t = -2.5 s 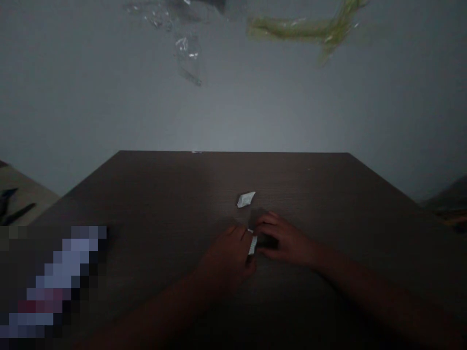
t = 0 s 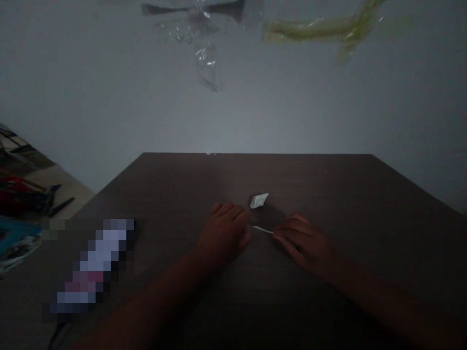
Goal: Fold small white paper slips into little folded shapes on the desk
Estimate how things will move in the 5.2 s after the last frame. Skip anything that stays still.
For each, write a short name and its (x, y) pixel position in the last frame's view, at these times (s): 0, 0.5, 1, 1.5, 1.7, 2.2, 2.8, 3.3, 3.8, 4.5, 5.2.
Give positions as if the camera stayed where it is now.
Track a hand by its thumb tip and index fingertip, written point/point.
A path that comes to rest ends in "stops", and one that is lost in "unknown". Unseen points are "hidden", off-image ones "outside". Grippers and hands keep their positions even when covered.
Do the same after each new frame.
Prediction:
left hand: (243, 228)/(247, 229) (259, 241)/(258, 244) (262, 241)/(260, 242) (262, 242)/(262, 248) (261, 240)/(259, 247) (260, 241)/(259, 247) (263, 243)/(262, 232) (254, 240)/(260, 229) (255, 243)/(261, 228) (259, 243)/(260, 226) (258, 240)/(266, 222)
right hand: (276, 238)/(270, 239) (276, 244)/(270, 244) (277, 237)/(268, 234) (282, 231)/(278, 236) (284, 231)/(278, 233) (283, 232)/(281, 237) (278, 237)/(276, 243) (270, 240)/(268, 237) (271, 235)/(266, 231) (274, 237)/(270, 238) (268, 254)/(260, 245)

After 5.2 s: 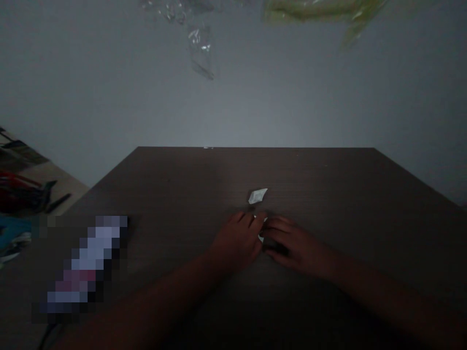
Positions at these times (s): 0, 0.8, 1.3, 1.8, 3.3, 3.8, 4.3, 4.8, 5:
left hand: (256, 236)/(265, 218) (250, 236)/(253, 236) (254, 241)/(258, 245) (256, 242)/(258, 241) (252, 237)/(256, 240) (256, 242)/(258, 240) (259, 241)/(257, 240) (257, 240)/(256, 239) (257, 242)/(261, 232)
right hand: (267, 250)/(258, 241) (269, 242)/(265, 243) (267, 232)/(266, 235) (265, 232)/(263, 233) (264, 231)/(265, 234) (266, 231)/(268, 229) stops

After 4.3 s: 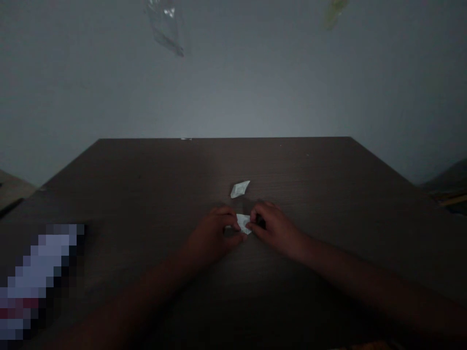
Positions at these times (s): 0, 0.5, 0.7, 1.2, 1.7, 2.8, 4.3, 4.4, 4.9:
left hand: (241, 236)/(239, 235) (239, 235)/(239, 234) (239, 236)/(244, 226) (238, 230)/(244, 222) (239, 230)/(244, 222) (232, 230)/(244, 220) (225, 232)/(239, 227) (224, 229)/(240, 227) (225, 234)/(233, 238)
right hand: (249, 224)/(251, 224) (248, 223)/(251, 224) (247, 223)/(251, 223) (248, 231)/(241, 229) (260, 229)/(253, 216) (250, 249)/(240, 230) (253, 243)/(241, 237) (253, 243)/(241, 237) (257, 246)/(243, 241)

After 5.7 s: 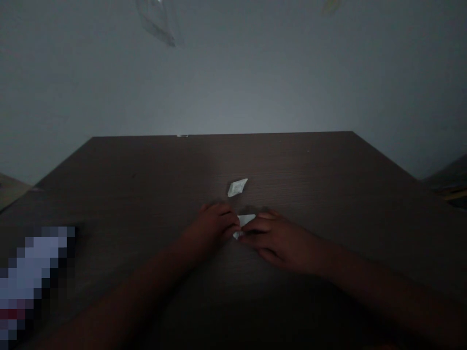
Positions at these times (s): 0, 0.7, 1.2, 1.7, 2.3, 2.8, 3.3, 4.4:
small white paper slip: (242, 224) (240, 226) (239, 226) (240, 225) (237, 225) (240, 227) (240, 249) (243, 243)
left hand: (234, 226)/(237, 231) (231, 230)/(240, 229) (231, 231)/(239, 229) (234, 232)/(238, 227) (222, 222)/(227, 225) (228, 233)/(235, 236) (227, 238)/(240, 243) (237, 246)/(241, 246)
right hand: (253, 248)/(237, 245) (254, 248)/(239, 246) (253, 248)/(237, 247) (251, 248)/(237, 244) (255, 248)/(238, 243) (256, 240)/(247, 245) (253, 244)/(242, 244) (246, 241)/(245, 243)

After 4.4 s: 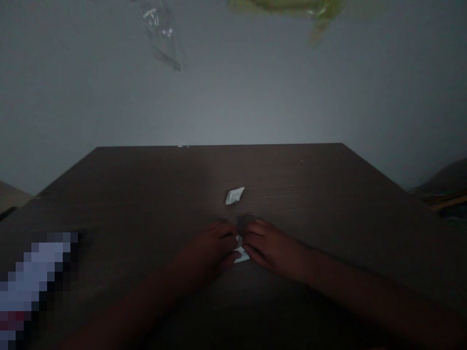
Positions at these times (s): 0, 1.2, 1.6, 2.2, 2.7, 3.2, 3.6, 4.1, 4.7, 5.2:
small white paper slip: (240, 250) (230, 239) (235, 237) (240, 237) (247, 226) (242, 236) (239, 231) (240, 227) stops
left hand: (234, 253)/(238, 252) (218, 238)/(232, 229) (218, 238)/(233, 231) (228, 242)/(238, 217) (235, 252)/(244, 228) (230, 242)/(235, 239) (232, 245)/(236, 240) (232, 233)/(230, 237) (228, 231)/(227, 234) (223, 234)/(233, 230)
right hand: (243, 247)/(242, 249) (243, 255)/(231, 242) (253, 241)/(251, 234) (250, 226)/(252, 227) (250, 245)/(242, 236) (248, 249)/(237, 238) (248, 239)/(241, 240) (246, 226)/(246, 226) (241, 257)/(233, 240) (251, 244)/(247, 239)

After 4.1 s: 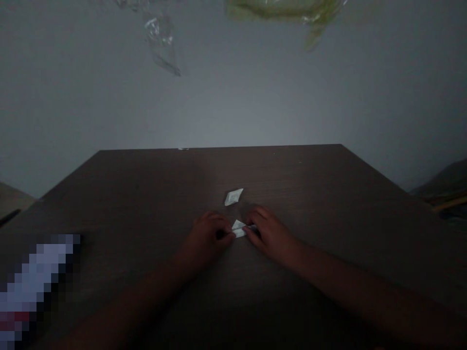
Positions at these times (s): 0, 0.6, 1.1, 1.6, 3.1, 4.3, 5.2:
left hand: (231, 234)/(229, 239) (228, 232)/(227, 235) (223, 235)/(232, 231) (224, 239)/(238, 231) (226, 237)/(230, 235) (227, 237)/(229, 236) (228, 234)/(233, 235)
right hand: (245, 227)/(245, 227) (240, 258)/(232, 241) (250, 245)/(246, 240) (248, 238)/(244, 232) (248, 233)/(247, 232) (248, 233)/(245, 233) (249, 230)/(247, 230)

